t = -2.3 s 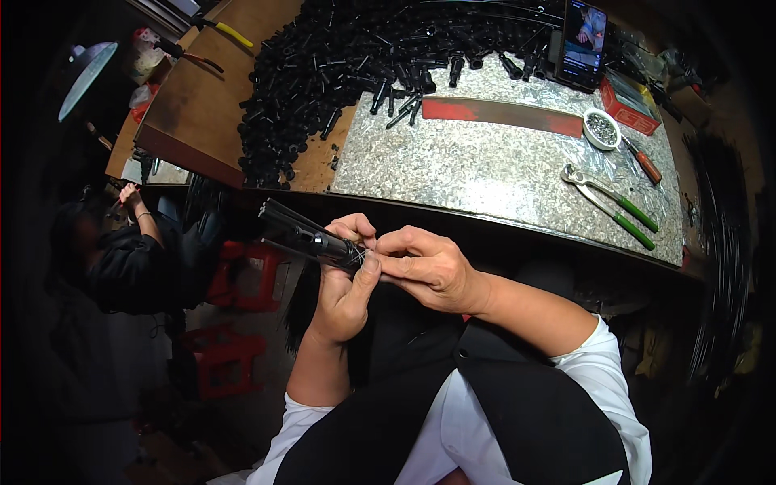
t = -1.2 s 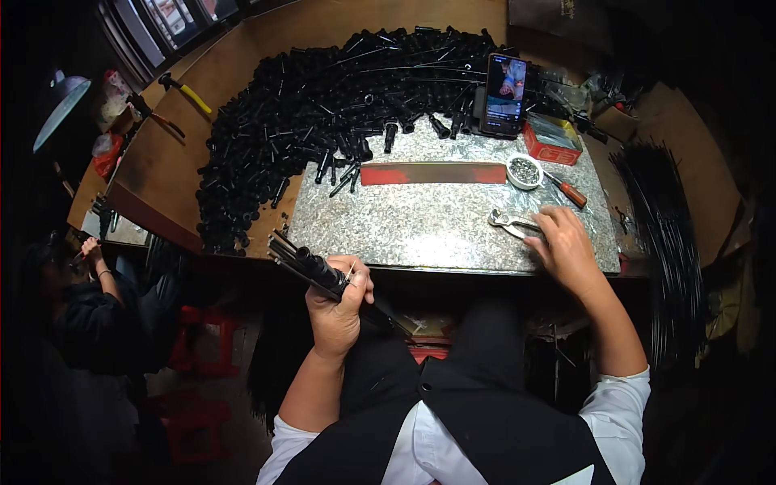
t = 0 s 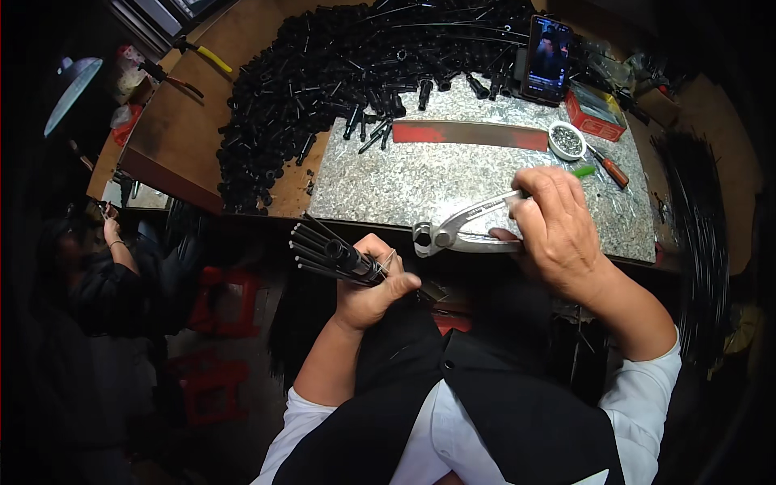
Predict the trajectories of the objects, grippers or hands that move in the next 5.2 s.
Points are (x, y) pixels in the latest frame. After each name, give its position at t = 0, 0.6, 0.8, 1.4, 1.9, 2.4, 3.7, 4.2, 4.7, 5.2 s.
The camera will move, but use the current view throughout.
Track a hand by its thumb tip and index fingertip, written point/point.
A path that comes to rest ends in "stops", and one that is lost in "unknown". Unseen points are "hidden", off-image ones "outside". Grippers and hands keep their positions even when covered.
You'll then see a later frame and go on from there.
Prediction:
black umbrella rib assembly: (356, 266) (365, 254) (363, 256) (376, 257) (383, 258) (385, 254) (376, 258) (399, 267) (359, 242) (378, 241)
green-handled pincers: (500, 221) (468, 227) (463, 254) (458, 289) (454, 299) (470, 299) (480, 278) (489, 284) (490, 260) (496, 241)
left hand: (416, 271)/(383, 268) (412, 289)/(397, 249) (404, 295)/(392, 237) (422, 296)/(409, 255) (437, 299)/(416, 264) (420, 303)/(420, 259) (411, 306)/(394, 236) (445, 314)/(409, 255) (363, 270)/(381, 245) (407, 282)/(399, 246)
right hand: (504, 230)/(518, 207) (484, 237)/(485, 213) (491, 265)/(493, 256) (478, 323)/(481, 279) (482, 335)/(487, 293) (496, 341)/(493, 320) (518, 297)/(514, 266) (526, 295)/(526, 277) (513, 300)/(535, 271) (537, 233)/(550, 215)

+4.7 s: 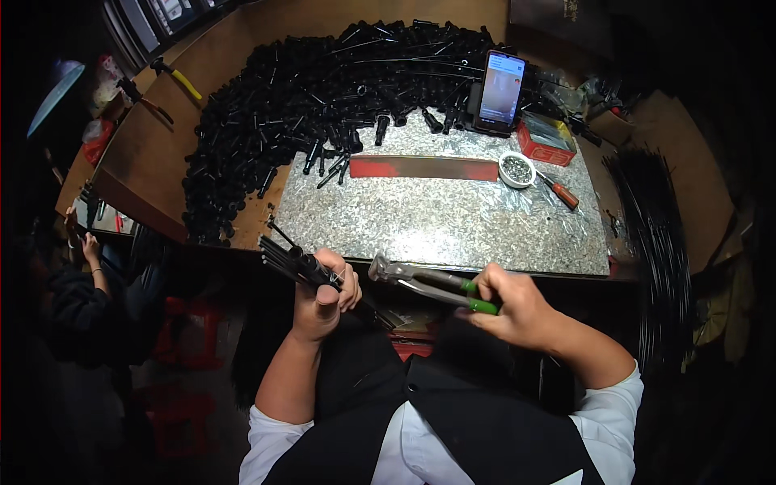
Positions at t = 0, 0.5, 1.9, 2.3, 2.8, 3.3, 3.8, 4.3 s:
black umbrella rib assembly: (319, 274) (336, 273) (364, 313) (355, 295) (365, 287) (377, 284) (383, 283) (377, 278)
green-handled pincers: (441, 286) (455, 263) (453, 345) (455, 299) (458, 300) (460, 305) (457, 303) (452, 299)
left hand: (324, 300)/(339, 277) (365, 310)/(356, 276) (385, 361)/(398, 303) (387, 335)/(387, 280) (400, 339)/(401, 282) (415, 336)/(413, 286) (413, 336)/(403, 290) (418, 321)/(399, 275)
right hand: (467, 322)/(487, 293) (486, 258)/(496, 241) (483, 369)/(481, 361) (484, 320)/(496, 281) (486, 322)/(498, 281) (491, 330)/(476, 292) (491, 320)/(462, 294) (482, 317)/(456, 292)

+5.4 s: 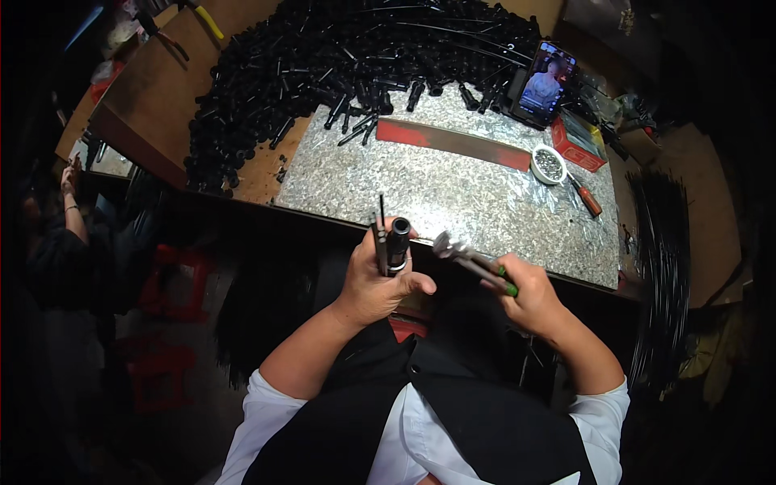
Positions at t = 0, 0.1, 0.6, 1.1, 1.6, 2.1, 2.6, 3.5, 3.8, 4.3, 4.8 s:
black umbrella rib assembly: (393, 251) (381, 253) (359, 257) (360, 252) (386, 258) (393, 265) (380, 263) stops
green-handled pincers: (479, 267) (508, 241) (525, 157) (524, 151) (492, 233) (474, 268) (460, 278) (445, 286) (438, 285) (442, 280) (445, 277)
left hand: (436, 290)/(407, 234) (425, 285)/(399, 249) (407, 294)/(388, 234) (407, 289)/(390, 230) (428, 297)/(407, 260) (430, 307)/(410, 248) (424, 306)/(405, 243) (426, 305)/(402, 241) (424, 304)/(402, 238) stops
right hand: (491, 284)/(499, 275) (522, 255)/(523, 251) (554, 169)/(552, 164) (544, 170)/(547, 164) (445, 249)/(442, 251) (414, 279)/(410, 271) (412, 286)/(410, 261) (408, 283)/(407, 266) (401, 297)/(406, 267) (399, 292)/(408, 264) (400, 290)/(407, 265)

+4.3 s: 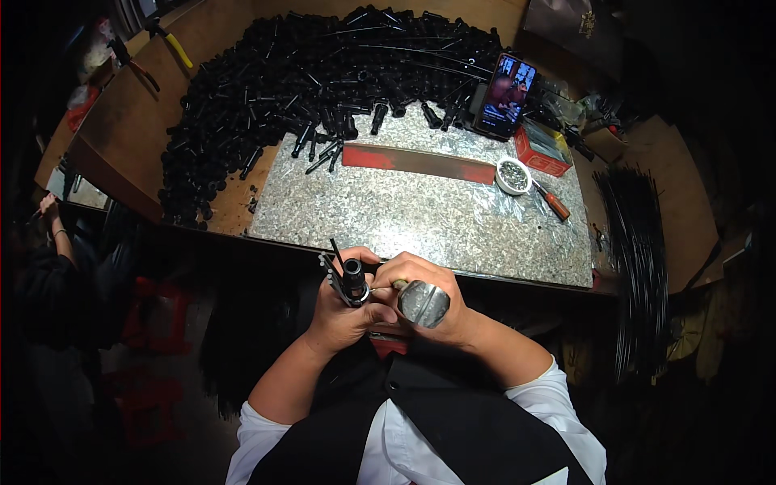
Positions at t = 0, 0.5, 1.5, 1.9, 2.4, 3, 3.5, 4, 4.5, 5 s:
black umbrella rib assembly: (352, 284) (351, 284) (350, 284) (346, 284) (340, 288) (322, 289) (330, 284) (339, 279) (345, 276) (355, 280)
green-handled pincers: (417, 298) (419, 296) (408, 304) (402, 320) (392, 325) (374, 268) (409, 300) (415, 302) (418, 296) (419, 306)
left hand: (401, 317)/(373, 260) (398, 319)/(371, 261) (397, 316)/(372, 258) (388, 314)/(368, 259) (386, 318)/(369, 264) (354, 338)/(358, 258) (379, 329)/(373, 278) (384, 327)/(379, 274) (391, 324)/(383, 276) (402, 324)/(384, 281)
right hand: (376, 313)/(383, 286) (377, 311)/(382, 287) (375, 315)/(380, 288) (374, 310)/(376, 290) (373, 303)/(376, 293) (376, 323)/(383, 294) (466, 302)/(428, 263) (465, 294)/(432, 266) (464, 288)/(433, 258) (464, 308)/(434, 269)

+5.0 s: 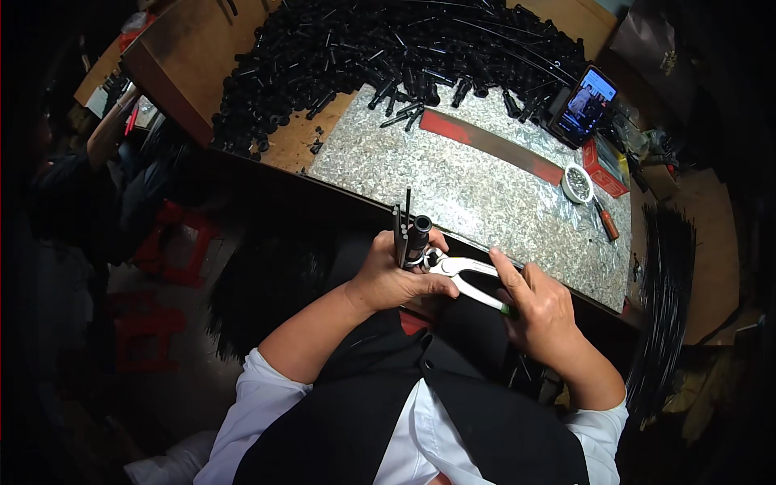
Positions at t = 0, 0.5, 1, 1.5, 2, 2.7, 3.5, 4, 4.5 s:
black umbrella rib assembly: (413, 244) (391, 251) (399, 263) (357, 230) (356, 231) (588, 280) (468, 277) (484, 226) (488, 216)
green-handled pincers: (483, 283) (488, 293) (485, 301) (486, 265) (575, 242) stops
left hand: (452, 299)/(441, 251) (431, 308)/(429, 252) (443, 296)/(428, 278) (405, 237)/(394, 226) (254, 153)/(274, 194) (442, 326)/(448, 316) (486, 213)/(488, 202) (478, 195)/(476, 186) (490, 182)/(494, 178)
right hand: (512, 298)/(498, 250) (514, 308)/(504, 255) (515, 314)/(495, 273) (472, 300)/(476, 238) (422, 335)/(426, 305) (497, 297)/(510, 283) (442, 320)/(434, 282) (467, 241)/(475, 238) (465, 233)/(462, 225)

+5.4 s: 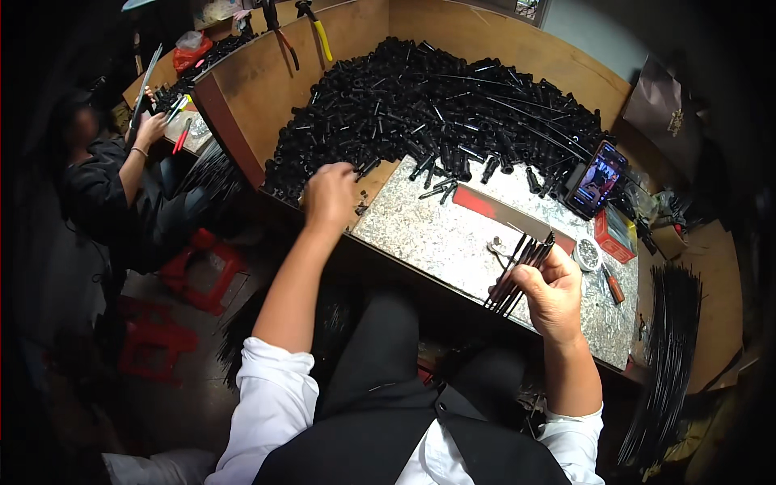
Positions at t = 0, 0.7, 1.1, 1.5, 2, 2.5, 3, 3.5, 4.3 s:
round black plastic notch cap: hidden (409, 169) (506, 209) (514, 215) (506, 212) (506, 215) (521, 227) stops
left hand: (349, 176)/(346, 163) (409, 177)/(413, 159) (496, 214)/(509, 191) (503, 227)/(517, 201) (503, 229)/(512, 201) (492, 218)/(509, 203) (509, 243)/(529, 220) (507, 239)/(517, 222) (507, 236)/(520, 215)
right hand: (517, 266)/(517, 258) (506, 266)/(507, 261) (509, 269)/(508, 261) (507, 266)/(501, 245) (509, 261)/(505, 253) (506, 266)/(500, 249) (503, 267)/(496, 247) (502, 262)/(496, 266) (506, 264)/(485, 251)

